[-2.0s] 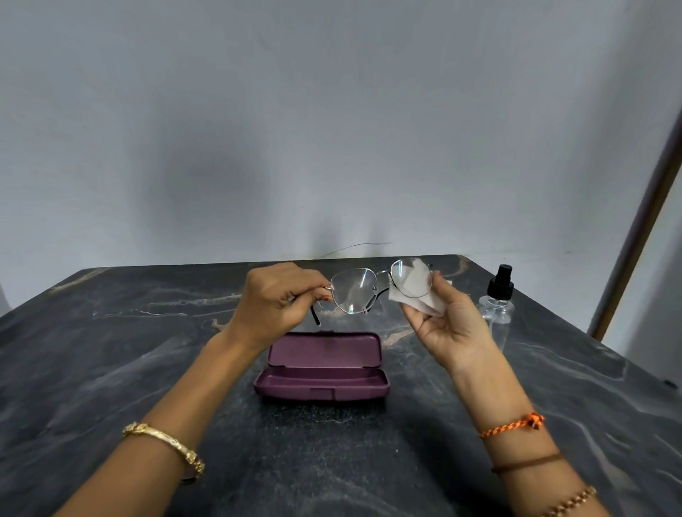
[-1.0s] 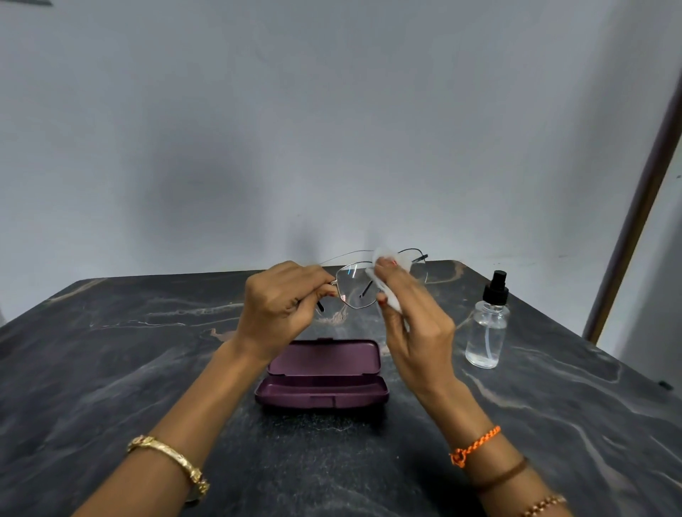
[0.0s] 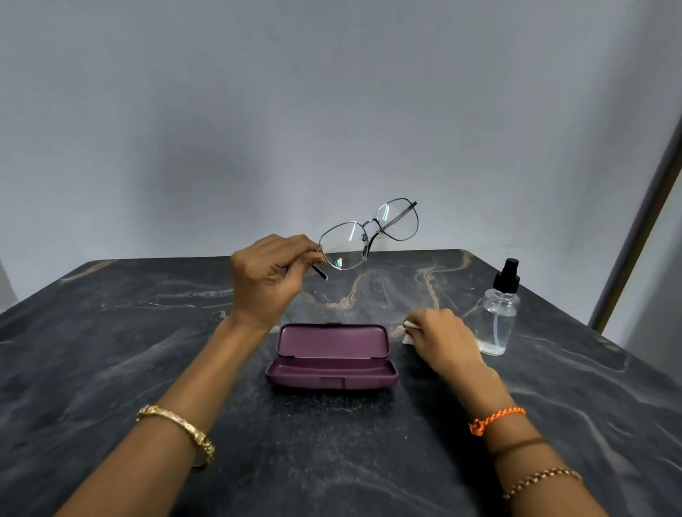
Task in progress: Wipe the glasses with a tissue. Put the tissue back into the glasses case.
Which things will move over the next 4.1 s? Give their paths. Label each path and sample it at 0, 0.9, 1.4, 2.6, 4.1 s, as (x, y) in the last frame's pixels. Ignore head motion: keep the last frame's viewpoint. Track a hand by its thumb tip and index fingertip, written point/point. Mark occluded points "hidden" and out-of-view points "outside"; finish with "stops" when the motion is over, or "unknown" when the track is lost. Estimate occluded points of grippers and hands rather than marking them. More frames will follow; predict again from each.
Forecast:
metal-framed glasses: (370, 231) (407, 271) (347, 291) (241, 300) (165, 398)
white tissue: (409, 332) (419, 356) stops
left hand: (321, 245)/(321, 250) (352, 274)/(350, 275) (285, 286)/(282, 289) (185, 300)/(184, 285) (110, 399)/(139, 369)
right hand: (411, 320)/(412, 322) (458, 265)/(441, 255) (408, 258)/(391, 258) (309, 279)/(287, 280) (225, 375)/(212, 381)

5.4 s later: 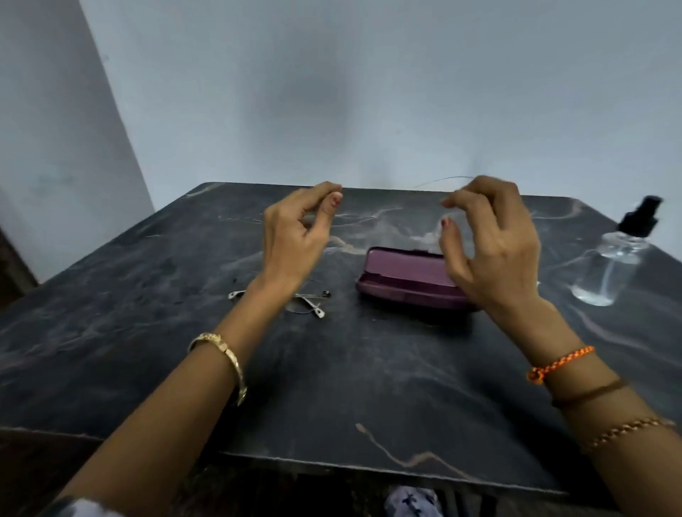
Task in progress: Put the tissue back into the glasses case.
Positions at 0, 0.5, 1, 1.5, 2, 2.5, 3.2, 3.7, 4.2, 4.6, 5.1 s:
white tissue: hidden (512, 293) (513, 281) (540, 234) (442, 218) (417, 230) (423, 230) (422, 237) (423, 253) (433, 269) (435, 285)
left hand: (335, 192)/(336, 184) (422, 245)/(427, 232) (422, 249)/(428, 233) (441, 236)/(438, 209) (418, 225)/(418, 213) (418, 233)/(407, 209) (429, 234)/(413, 203) (396, 222)/(384, 193) (382, 240)/(374, 197) (389, 256)/(394, 214) (388, 272)/(407, 234)
right hand: (452, 213)/(451, 202) (505, 279)/(510, 279) (507, 277)/(512, 285) (566, 224)/(561, 227) (463, 205)/(457, 199) (439, 226)/(438, 216) (435, 214)/(413, 223) (446, 230)/(446, 222) (462, 239)/(470, 227) (470, 269)/(472, 244) (469, 287)/(472, 265)

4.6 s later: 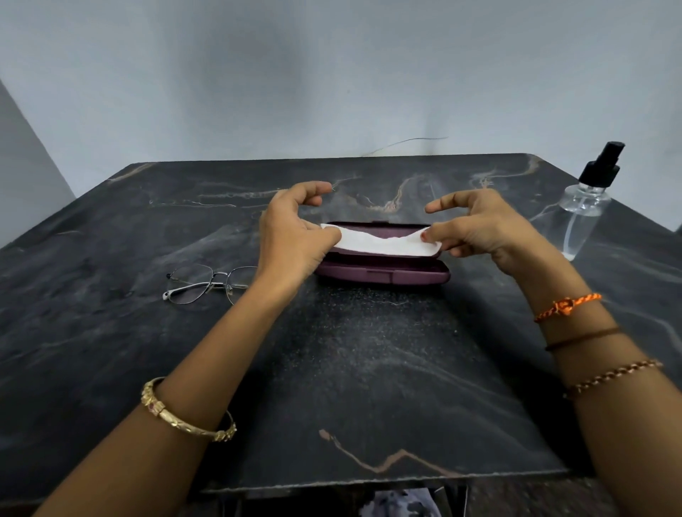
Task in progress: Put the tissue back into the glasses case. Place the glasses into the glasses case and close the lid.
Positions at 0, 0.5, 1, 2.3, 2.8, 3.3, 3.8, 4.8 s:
white tissue: (380, 244) (385, 261) (392, 274) (393, 272) (393, 272) (395, 268) (383, 274) (383, 274)
left hand: (333, 234)/(334, 186) (335, 252)/(351, 207) (339, 270)/(354, 236) (361, 257)/(363, 258) (391, 289)/(357, 271) (395, 283)/(363, 261) (371, 228)/(352, 220) (163, 267)/(177, 262)
right hand: (421, 240)/(422, 212) (421, 259)/(423, 234) (428, 273)/(424, 253) (425, 276)/(418, 269) (425, 275)/(418, 270) (420, 266)/(431, 254) (425, 206)/(430, 206) (297, 285)/(305, 280)

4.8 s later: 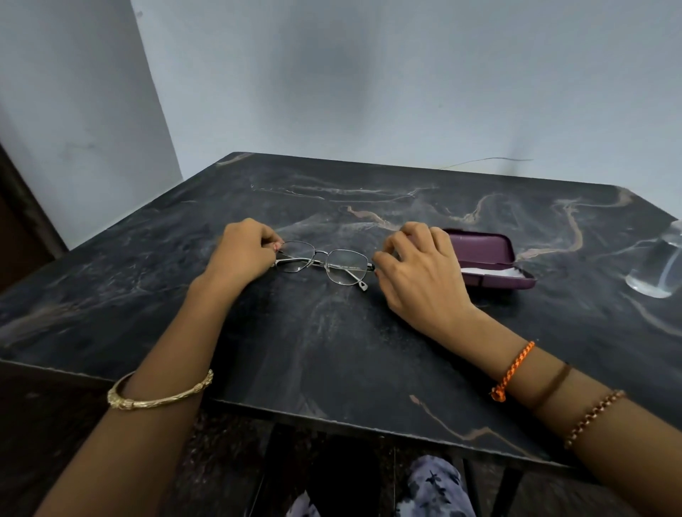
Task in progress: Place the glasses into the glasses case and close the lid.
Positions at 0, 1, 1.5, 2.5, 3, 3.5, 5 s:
metal-framed glasses: (322, 263) (389, 224) (472, 224) (475, 263) (477, 265) (485, 265) (486, 260)
left hand: (271, 240)/(281, 239) (327, 225)/(338, 221) (404, 227)/(418, 219) (408, 261)/(415, 248) (405, 265)/(414, 248) (422, 284)/(425, 251) (430, 291)/(423, 253)
right hand: (385, 274)/(392, 271) (455, 222)/(451, 223) (523, 222)/(516, 228) (519, 271)/(515, 267) (522, 277)/(518, 272) (522, 277)/(517, 272) (523, 242)/(528, 242)

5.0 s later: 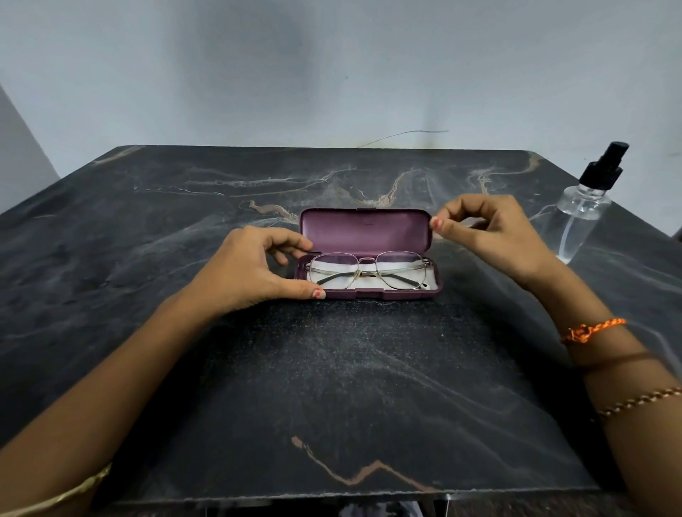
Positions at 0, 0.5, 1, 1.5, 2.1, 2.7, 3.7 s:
purple glasses case: (367, 256) (358, 246) (356, 251) (352, 254) stops
left hand: (325, 296)/(320, 250) (316, 283)/(308, 223) (317, 280)/(289, 190) (320, 280)/(317, 223) (312, 277)/(317, 230) (308, 270)/(316, 234) (320, 283)/(323, 234)
right hand: (423, 226)/(428, 225) (396, 293)/(406, 189) (391, 284)/(408, 221) (385, 283)/(381, 236) (383, 275)/(378, 238) (384, 274)/(381, 243) (373, 275)/(377, 231)

